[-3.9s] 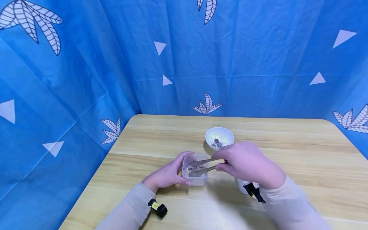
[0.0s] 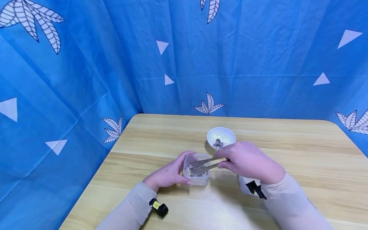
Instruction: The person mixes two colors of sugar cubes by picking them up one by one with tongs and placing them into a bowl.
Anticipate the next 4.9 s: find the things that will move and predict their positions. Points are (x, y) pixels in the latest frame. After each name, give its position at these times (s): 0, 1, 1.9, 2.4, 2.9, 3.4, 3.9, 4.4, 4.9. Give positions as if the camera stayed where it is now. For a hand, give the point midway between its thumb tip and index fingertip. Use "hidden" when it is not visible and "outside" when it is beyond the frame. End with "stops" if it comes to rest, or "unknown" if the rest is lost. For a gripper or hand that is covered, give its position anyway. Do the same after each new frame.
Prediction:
metal tongs: (208, 164) (204, 168) (232, 141) (245, 137) (234, 143) (219, 156) (211, 160) (206, 162) (204, 161)
brown sugar cube: hidden hidden (215, 143) (227, 139) hidden hidden hidden hidden hidden
right hand: (214, 165) (210, 170) (238, 143) (251, 138) (239, 144) (224, 156) (215, 161) (211, 163) (208, 163)

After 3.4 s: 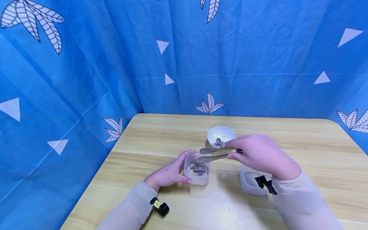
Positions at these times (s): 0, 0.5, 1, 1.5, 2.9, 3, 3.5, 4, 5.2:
metal tongs: (219, 153) (212, 158) (206, 160) (204, 159) (224, 144) (229, 141) (243, 137) (244, 136) (209, 157)
brown sugar cube: hidden hidden hidden hidden (204, 148) (209, 143) (224, 140) (226, 139) hidden
right hand: (224, 154) (215, 159) (211, 161) (209, 161) (229, 145) (235, 143) (249, 138) (250, 137) (215, 159)

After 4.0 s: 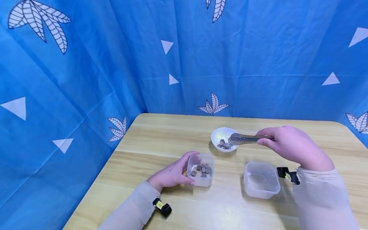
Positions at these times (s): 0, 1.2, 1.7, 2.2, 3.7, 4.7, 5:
metal tongs: (249, 139) (213, 160) (204, 163) (204, 162) (206, 160) (204, 160) (207, 156)
right hand: (255, 140) (220, 162) (213, 160) (212, 162) (213, 161) (211, 161) (213, 158)

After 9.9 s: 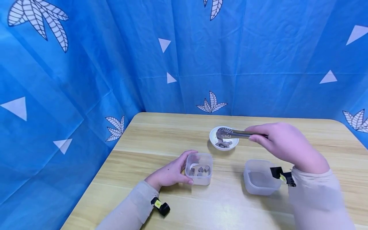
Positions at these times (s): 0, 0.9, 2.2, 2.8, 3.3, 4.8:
metal tongs: (239, 134) (251, 131) (237, 135) (221, 149) (210, 158) (207, 159)
brown sugar cube: (219, 136) (233, 134) stops
right hand: (246, 135) (259, 133) (243, 137) (226, 150) (215, 158) (212, 161)

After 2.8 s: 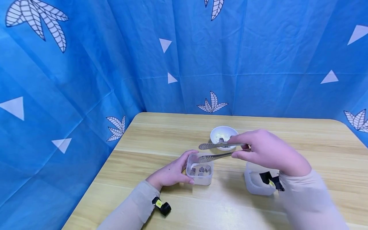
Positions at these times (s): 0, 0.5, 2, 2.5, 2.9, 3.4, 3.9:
metal tongs: (223, 150) (211, 158) (208, 159) (207, 160) (207, 159) (207, 161) (210, 155)
right hand: (227, 151) (216, 159) (213, 162) (213, 163) (212, 164) (213, 164) (214, 158)

